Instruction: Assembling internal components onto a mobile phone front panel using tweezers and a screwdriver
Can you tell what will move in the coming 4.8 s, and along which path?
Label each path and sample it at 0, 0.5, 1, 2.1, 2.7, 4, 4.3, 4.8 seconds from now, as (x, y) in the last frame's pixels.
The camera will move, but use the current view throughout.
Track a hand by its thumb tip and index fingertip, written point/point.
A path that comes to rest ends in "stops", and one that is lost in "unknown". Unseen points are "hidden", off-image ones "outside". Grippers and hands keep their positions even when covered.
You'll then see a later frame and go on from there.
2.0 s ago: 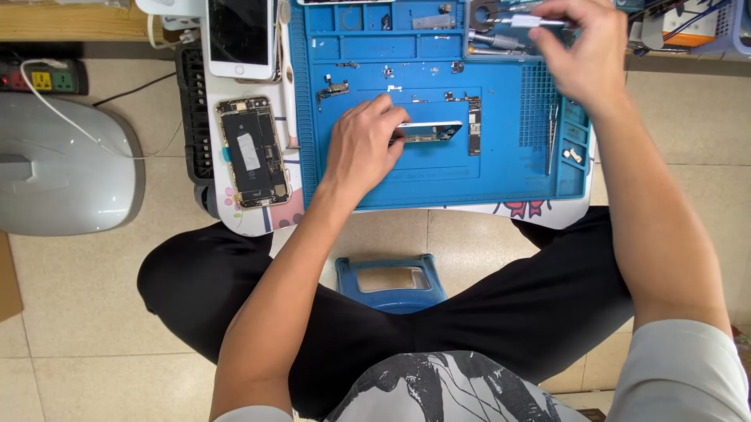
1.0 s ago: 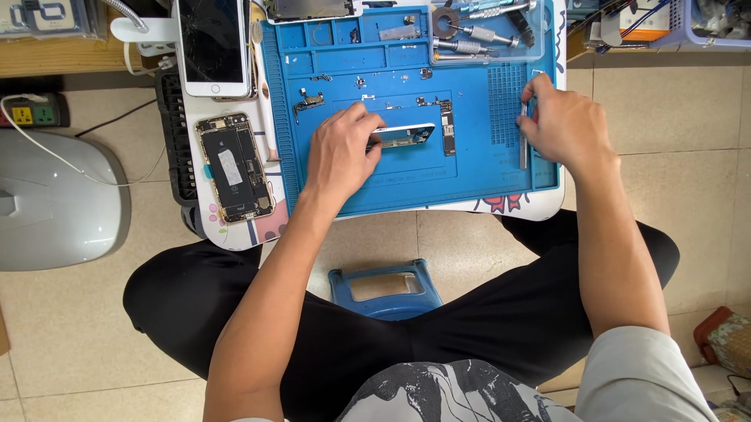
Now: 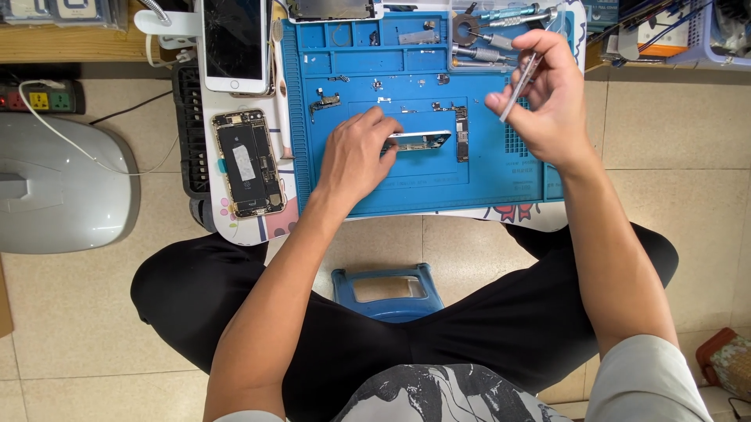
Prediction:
metal tweezers: (520, 86) (486, 54) (444, 45) (444, 44) (481, 113) (458, 138) stops
left hand: (395, 143)/(399, 129) (417, 143)/(406, 133) (401, 129)/(407, 133) (399, 121)/(410, 124) (409, 128)/(413, 118) stops
right hand: (487, 97)/(515, 49) (457, 50)/(468, 50) (428, 49)/(431, 45) (427, 45)/(429, 51) (458, 112)/(451, 120) (436, 137)/(434, 135) stops

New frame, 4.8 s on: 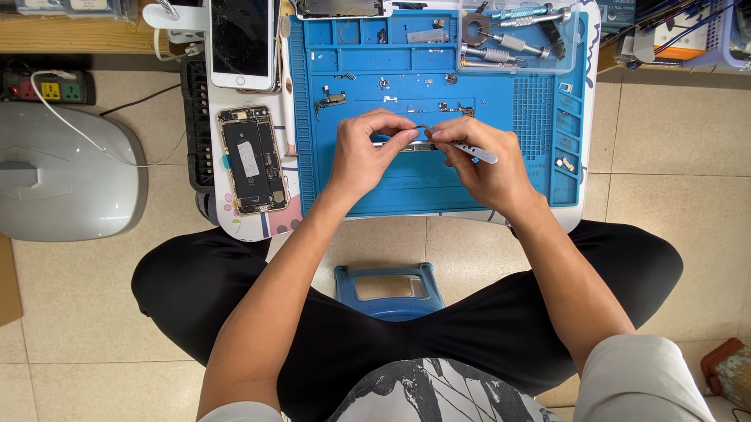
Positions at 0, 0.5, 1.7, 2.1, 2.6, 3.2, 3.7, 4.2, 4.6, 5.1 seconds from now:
metal tweezers: (459, 144) (461, 139) (434, 158) (433, 158) (431, 158) (432, 159) (431, 160) (481, 163) (562, 135) (541, 142)
left hand: (416, 132)/(417, 125) (415, 134)/(417, 127) (410, 124)/(415, 124) (411, 124)/(415, 126) (410, 122)/(416, 125) (410, 123)/(416, 125) (410, 123)/(416, 124) (410, 125)/(417, 125) (418, 131)/(412, 134) (419, 154)/(408, 132)
right hand: (440, 139)/(435, 141) (439, 135)/(436, 131) (423, 154)/(421, 153) (422, 154)/(422, 153) (421, 154)/(421, 153) (422, 154)/(421, 153) (421, 155)/(421, 153) (465, 158)/(462, 156) (569, 116)/(568, 104) (539, 139)/(547, 125)

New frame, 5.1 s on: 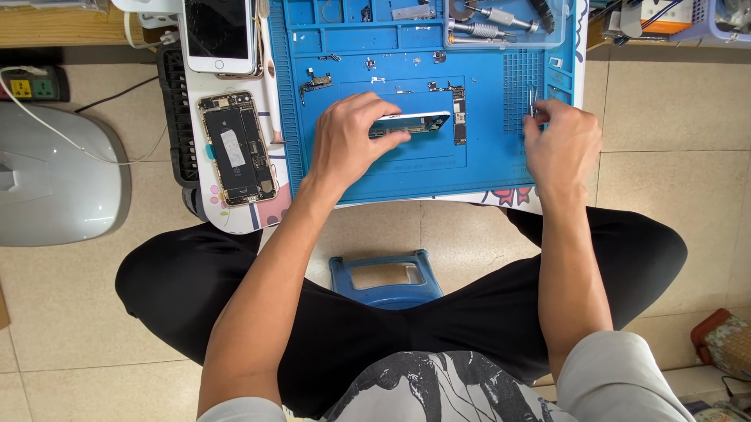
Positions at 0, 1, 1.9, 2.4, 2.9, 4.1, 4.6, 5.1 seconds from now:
silver phone housing: (406, 123) (405, 122) (399, 120) (393, 121) (392, 121) stops
silver precision screwdriver: (502, 18) (502, 16) (410, 113) (401, 111) (400, 111) (393, 112) (387, 113) hidden
left hand: (409, 136)/(397, 113) (378, 131)/(383, 114) (378, 133)/(379, 112) (377, 132)/(377, 114) (378, 131)/(378, 113) (375, 128)/(379, 111) (374, 130)/(374, 114) (373, 129)/(371, 115)
right hand: (530, 117)/(537, 102) (516, 24)/(526, 16) (414, 107)/(417, 105) (401, 104)/(408, 102) (402, 103)/(409, 102) (392, 104)/(390, 91) (382, 109)/(385, 101) (379, 106)/(393, 100)

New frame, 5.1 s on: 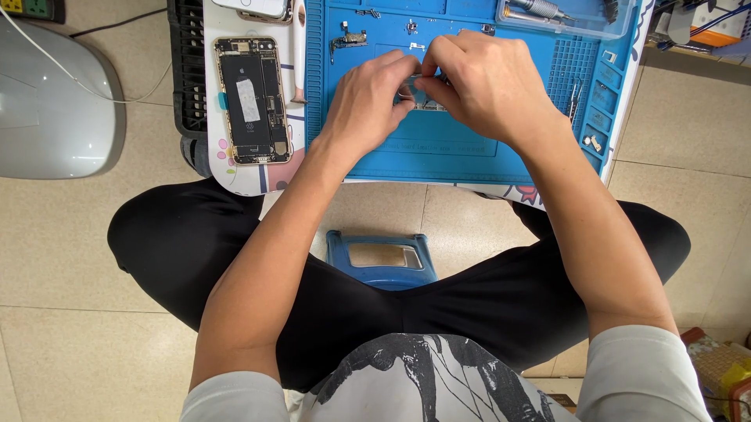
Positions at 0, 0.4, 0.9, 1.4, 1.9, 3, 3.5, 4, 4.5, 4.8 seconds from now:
silver phone housing: (425, 94) (424, 94) (425, 94) (425, 95) (424, 95) (444, 97) (444, 96) (441, 98) (453, 115) (462, 74)
left hand: (408, 102)/(409, 85) (408, 101)/(413, 85) (410, 103)/(412, 86) (406, 103)/(406, 90) (408, 103)/(413, 85) (426, 104)/(415, 97) (423, 103)/(415, 99) (420, 113)/(419, 84) (436, 123)/(442, 75) (448, 109)/(446, 79)
right hand: (422, 76)/(440, 70) (435, 69)/(431, 68) (434, 70)/(436, 69) (420, 68)/(437, 70) (424, 72)/(425, 70) outside outside (550, 31)/(542, 10) (499, 116)/(491, 115) (500, 102)/(489, 95)

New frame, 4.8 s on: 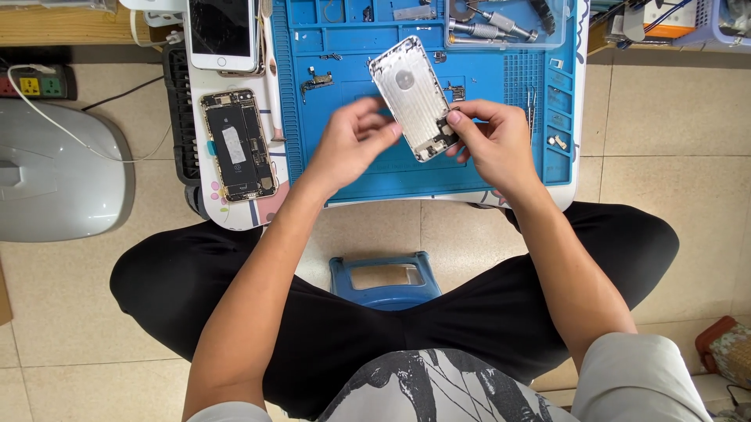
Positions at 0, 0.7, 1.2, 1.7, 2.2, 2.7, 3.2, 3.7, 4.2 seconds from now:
silver phone housing: (413, 98) (402, 106) (400, 121) (398, 115) (398, 117) (399, 117) (399, 118) (402, 122) (403, 125)
metal tweezers: (530, 118) (531, 123) (531, 126) (527, 73) (480, 35) (452, 28) (451, 31) (446, 45) (443, 104)
left hand: (404, 130)/(400, 104) (373, 109)/(389, 101) (375, 124)/(390, 105) (362, 131)/(382, 95) (362, 128)/(383, 104) (368, 124)/(384, 105) (387, 131)/(386, 104) (387, 107)/(386, 119) (396, 116)/(398, 103)
right hand: (451, 118)/(441, 113) (505, 109)/(509, 105) (536, 118)/(538, 105) (526, 74)/(514, 62) (466, 37)/(468, 25) (443, 28)/(445, 20) (440, 27)/(442, 20) (437, 45)/(437, 48) (425, 104)/(424, 108)

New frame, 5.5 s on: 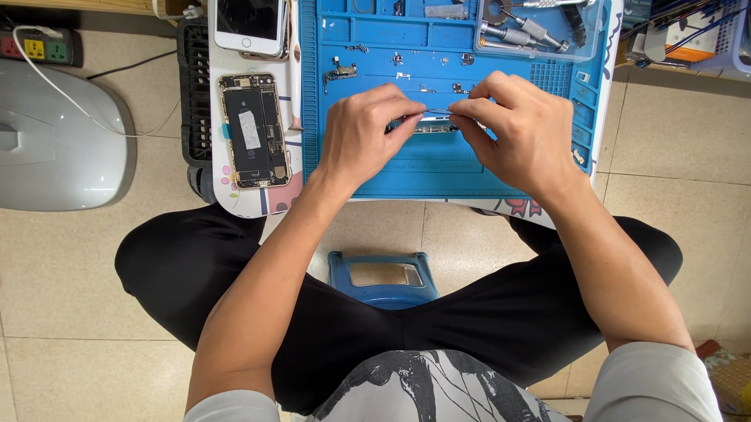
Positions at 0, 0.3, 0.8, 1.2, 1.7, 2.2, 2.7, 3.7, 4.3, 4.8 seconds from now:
metal tweezers: (459, 115) (467, 113) (435, 148) (428, 145) (428, 146) (442, 145) (440, 144) (438, 142) (527, 82) (492, 7)
left hand: (421, 113)/(424, 111) (419, 107)/(416, 104) (417, 96)/(415, 98) (416, 97)/(414, 101) (416, 99)/(415, 104) (416, 109)/(414, 104) (397, 141)/(412, 108) (398, 140)/(412, 109) (398, 141)/(413, 108) (400, 134)/(415, 108)
right hand: (452, 105)/(454, 108) (460, 103)/(463, 106) (430, 146)/(435, 144) (428, 137)/(428, 141) (427, 138)/(427, 142) (434, 141)/(438, 137) (432, 138)/(434, 138) (432, 139)/(434, 137) (556, 71)/(525, 42) (483, 12)/(481, 3)

